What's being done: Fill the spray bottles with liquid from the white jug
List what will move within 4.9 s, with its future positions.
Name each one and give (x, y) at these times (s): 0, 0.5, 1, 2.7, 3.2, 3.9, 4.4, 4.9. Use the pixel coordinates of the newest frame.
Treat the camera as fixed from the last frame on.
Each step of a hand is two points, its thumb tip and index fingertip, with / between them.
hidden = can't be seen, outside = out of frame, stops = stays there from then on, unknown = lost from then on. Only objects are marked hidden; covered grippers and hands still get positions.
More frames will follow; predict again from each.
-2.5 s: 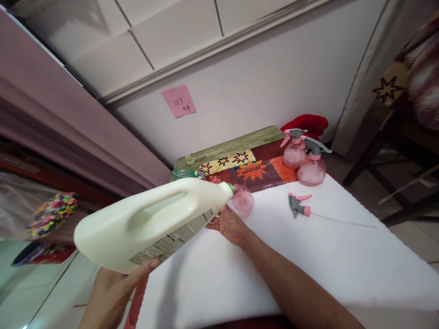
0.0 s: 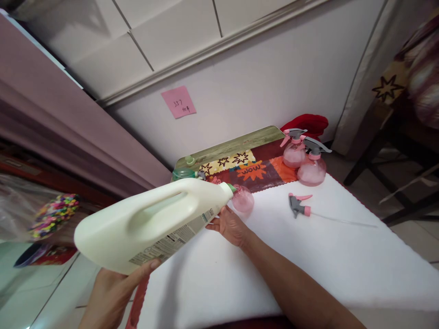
white detergent jug: (154, 225) (154, 225) (155, 224) (153, 226) (153, 226) (172, 230) (183, 211) (169, 218)
left hand: (156, 256)/(150, 233) (158, 255)/(153, 236) (158, 253)/(153, 237) (155, 256)/(150, 237) (156, 257)/(148, 240) (172, 258)/(165, 239) (186, 254)/(187, 236) (213, 277)/(212, 261)
right hand: (220, 205)/(213, 203) (220, 206)/(214, 204) (220, 205)/(214, 203) (220, 206)/(213, 204) (220, 205)/(213, 203) (214, 210)/(211, 202) (167, 231)/(180, 206) (156, 234)/(167, 207)

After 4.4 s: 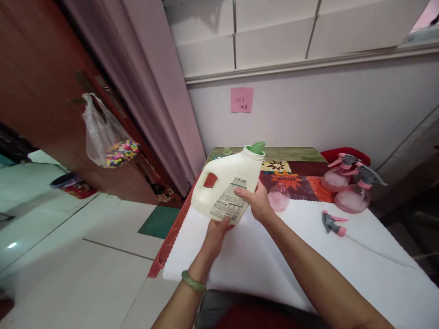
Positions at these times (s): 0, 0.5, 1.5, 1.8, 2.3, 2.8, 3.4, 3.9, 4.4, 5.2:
white detergent jug: (228, 186) (209, 187) (208, 182) stops
pink spray bottle body: (279, 197) (279, 197) (279, 197) (279, 194) (271, 212) (261, 212) (267, 217) stops
pink and grey spray head: (334, 224) (334, 224) (332, 219) (347, 214) outside (362, 165) (331, 175) (298, 194) (293, 193) (294, 195)
left hand: (230, 217)/(228, 206) (240, 248)/(243, 235) (286, 215)/(266, 191) (290, 205)/(272, 190) (265, 215)/(266, 205) (248, 205)/(262, 207) (253, 207)/(267, 207) (253, 206)/(268, 208) stops
right hand: (235, 190)/(241, 177) (207, 193)/(217, 177) (339, 232)/(335, 226) (348, 222)/(346, 216) (428, 169)/(422, 169) (349, 176)/(352, 172) (319, 185)/(320, 181) (289, 203)/(291, 194) (288, 205)/(287, 197) (292, 208)/(286, 200)

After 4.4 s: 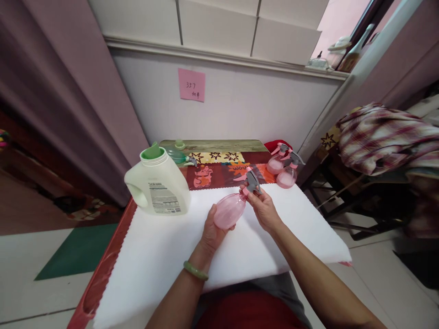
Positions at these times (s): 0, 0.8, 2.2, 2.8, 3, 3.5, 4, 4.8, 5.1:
pink spray bottle body: (229, 210) (229, 212) (232, 211) (237, 214) (235, 214) (235, 214) (234, 213) (238, 210) (237, 213)
pink and grey spray head: (250, 181) (251, 182) (257, 184) (264, 188) (263, 186) (263, 186) (259, 186) (265, 187) (265, 189)
left hand: (216, 203)/(229, 201) (215, 203)/(231, 202) (226, 209)/(231, 203) (229, 210)/(235, 206) (229, 211)/(235, 206) (220, 204)/(240, 210) (223, 207)/(235, 210) unknown
right hand: (248, 192)/(246, 185) (251, 195)/(245, 188) (254, 194)/(248, 188) (259, 187)/(252, 193) (258, 189)/(254, 196) (259, 187)/(250, 197) (254, 186)/(249, 196) (260, 186)/(253, 196) (260, 187)/(252, 198)

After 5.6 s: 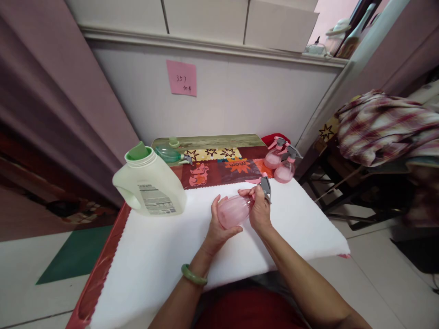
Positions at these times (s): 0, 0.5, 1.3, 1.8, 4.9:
pink spray bottle body: (233, 210) (233, 212) (232, 213) (228, 209) (293, 185)
pink and grey spray head: (263, 186) (261, 186) (258, 186) (250, 179) (304, 167)
left hand: (240, 228)/(220, 197) (222, 208)/(233, 206) (220, 205)/(235, 207) (226, 211)/(224, 202) (227, 215)/(226, 209)
right hand: (258, 185)/(250, 195) (255, 185)/(248, 196) (252, 186)/(244, 198) (240, 188)/(237, 189) unknown

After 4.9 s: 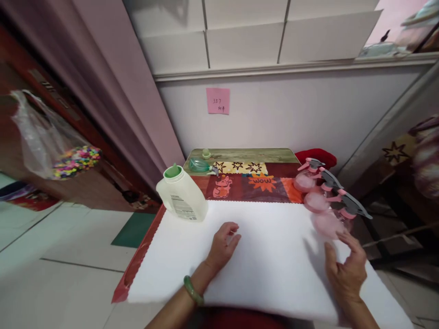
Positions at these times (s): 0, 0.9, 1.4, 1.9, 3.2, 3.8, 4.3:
green spray bottle body: (199, 165) (195, 166) (199, 162) (221, 220) (253, 277) (259, 277) (249, 278)
green and grey spray head: (214, 170) (209, 170) (215, 172) (259, 217) (302, 245) (307, 249) (341, 241)
left hand: (240, 236)/(240, 229) (247, 240)/(243, 227) (239, 237)/(238, 221) (229, 215)/(233, 208) (243, 260)/(254, 251) (265, 283)/(245, 241) (230, 246)/(254, 273)

